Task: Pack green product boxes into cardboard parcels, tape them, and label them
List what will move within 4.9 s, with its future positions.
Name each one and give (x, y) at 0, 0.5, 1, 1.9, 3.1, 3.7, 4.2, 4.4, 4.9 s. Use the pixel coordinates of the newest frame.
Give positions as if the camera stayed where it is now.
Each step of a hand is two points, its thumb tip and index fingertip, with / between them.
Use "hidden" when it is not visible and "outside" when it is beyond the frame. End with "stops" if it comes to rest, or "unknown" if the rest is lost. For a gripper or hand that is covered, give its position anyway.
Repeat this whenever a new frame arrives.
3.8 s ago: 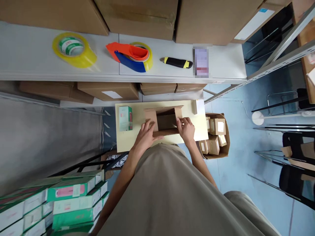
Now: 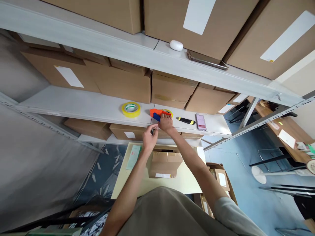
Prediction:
orange and blue tape dispenser: (160, 115) (167, 135) (176, 152) (175, 165) (176, 142) (177, 156) stops
left hand: (157, 128)/(158, 125) (161, 148)/(158, 145) (172, 163)/(170, 162) (173, 153)/(169, 153) (149, 150)/(147, 156) (148, 156)/(145, 161) (148, 157)/(146, 163) (146, 157)/(144, 162) (153, 160)/(151, 162)
right hand: (159, 121)/(161, 114) (165, 139)/(165, 138) (173, 157)/(170, 160) (176, 173)/(176, 171) (174, 144)/(181, 145) (175, 160)/(182, 160) (174, 162)/(182, 160) stops

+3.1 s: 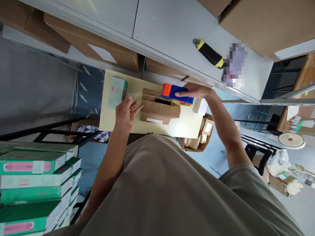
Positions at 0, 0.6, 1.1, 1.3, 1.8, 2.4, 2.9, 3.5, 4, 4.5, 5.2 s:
small brown cardboard parcel box: (159, 108) (159, 108) (159, 108) (159, 108) (159, 108) (159, 108) (159, 112) (162, 111) (154, 113) stops
orange and blue tape dispenser: (177, 94) (173, 112) (171, 112) (170, 112) (170, 112) (181, 117) (200, 120) (185, 115) (187, 120) stops
left hand: (132, 94)/(130, 101) (132, 101)/(129, 106) (132, 104)/(130, 108) (130, 102)/(127, 107) (141, 104)/(139, 105) (143, 105)/(140, 104) (142, 103)/(138, 104) (148, 106)/(144, 106) (142, 109)/(137, 107) (144, 109)/(139, 109) (144, 108)/(141, 106)
right hand: (174, 97)/(184, 99) (170, 118)/(178, 118) (168, 118)/(178, 117) (167, 118)/(177, 117) (165, 117)/(175, 116) (174, 122)/(182, 123) (194, 124)/(199, 124) (179, 117)/(181, 117) (179, 117)/(180, 114) (163, 114)/(170, 111) (170, 115)/(167, 120)

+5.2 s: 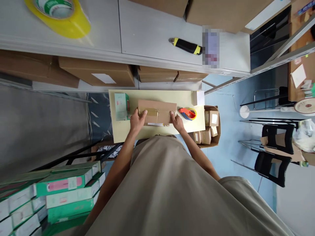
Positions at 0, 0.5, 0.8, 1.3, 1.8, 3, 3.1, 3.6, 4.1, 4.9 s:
small brown cardboard parcel box: (157, 113) (156, 111) (156, 112) (157, 108) (159, 113) (157, 119) (155, 123) (109, 178) outside outside
left hand: (146, 110)/(143, 110) (140, 124)/(141, 120) (136, 110)/(136, 107) (129, 110)/(136, 116) (153, 124)/(155, 116) (141, 133)/(131, 129) (139, 141)/(130, 137) (68, 235)/(65, 224) outside outside
right hand: (171, 110)/(170, 116) (171, 118)/(169, 120) (173, 107)/(171, 107) (184, 110)/(176, 111) (164, 112)/(169, 100) (180, 106)/(183, 112) (178, 108)/(181, 114) (136, 153)/(150, 152) outside outside

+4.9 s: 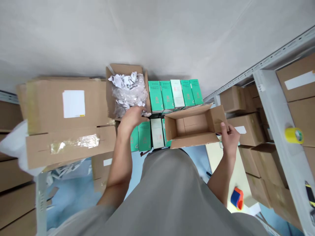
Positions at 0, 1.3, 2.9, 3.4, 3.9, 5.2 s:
small brown cardboard parcel box: (193, 126) (192, 126) (194, 124) (195, 123) (201, 126) (246, 169)
crumpled white paper: hidden (181, 128) (181, 129) (185, 128) hidden (241, 163)
crumpled white paper: hidden hidden (179, 122) (184, 122) hidden (248, 166)
crumpled white paper: hidden hidden hidden hidden (214, 124) (254, 177)
right hand: (222, 122)/(221, 130) (221, 121)/(222, 131) (222, 120)/(226, 131) (224, 119)/(222, 129) (222, 122)/(217, 128) (252, 187)/(241, 187)

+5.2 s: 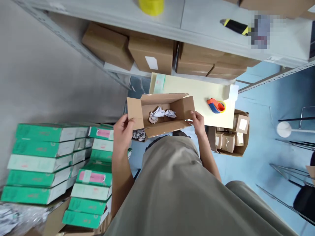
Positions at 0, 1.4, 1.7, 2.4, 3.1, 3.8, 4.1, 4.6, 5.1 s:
small brown cardboard parcel box: (161, 115) (191, 96) (191, 96) (191, 99) (191, 99) (187, 100) (150, 118) (75, 176) (87, 160)
green product box: (159, 83) (159, 84) (154, 82) (191, 100) (187, 103) (183, 103) (147, 122) (87, 173) (95, 159)
crumpled white paper: (153, 119) (186, 98) (186, 98) hidden hidden hidden hidden hidden hidden
crumpled white paper: (158, 112) (192, 94) (192, 94) hidden hidden hidden hidden hidden hidden
crumpled white paper: (170, 114) (200, 98) (200, 98) hidden hidden hidden hidden hidden hidden
left hand: (135, 119)/(135, 117) (163, 96)/(155, 92) (158, 94)/(152, 89) (178, 101)/(185, 92) (179, 102)/(182, 97) (164, 103)/(165, 105) (125, 137)/(127, 138) (71, 203)/(77, 202) (19, 232)/(29, 224)
right hand: (191, 110)/(191, 117) (217, 94)/(212, 99) (209, 92)/(205, 97) (204, 107)/(207, 92) (198, 103)/(193, 99) (208, 98)/(208, 102) (176, 100)/(180, 104) (69, 144)/(87, 138) (51, 147)/(76, 135)

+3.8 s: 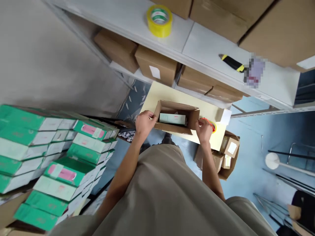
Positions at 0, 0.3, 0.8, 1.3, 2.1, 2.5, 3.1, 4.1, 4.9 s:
small brown cardboard parcel box: (176, 118) (133, 130) (39, 173) (59, 158) (55, 161) (53, 162) (49, 165) (39, 169) (38, 171)
green product box: (173, 119) (126, 135) (37, 182) (69, 158) (66, 160) (65, 161) (58, 164) (44, 168) (47, 169)
crumpled white paper: hidden hidden hidden hidden hidden hidden outside outside (35, 191)
left hand: (154, 115)/(155, 117) (103, 143)/(105, 145) (26, 202)/(32, 202) outside outside outside outside outside unknown
right hand: (197, 120)/(196, 123) (162, 119)/(166, 121) (42, 141)/(64, 137) (22, 141)/(54, 132) (13, 145)/(51, 135) (11, 146)/(47, 136) (16, 147)/(45, 140) (24, 143)/(45, 142) (5, 154)/(40, 146)

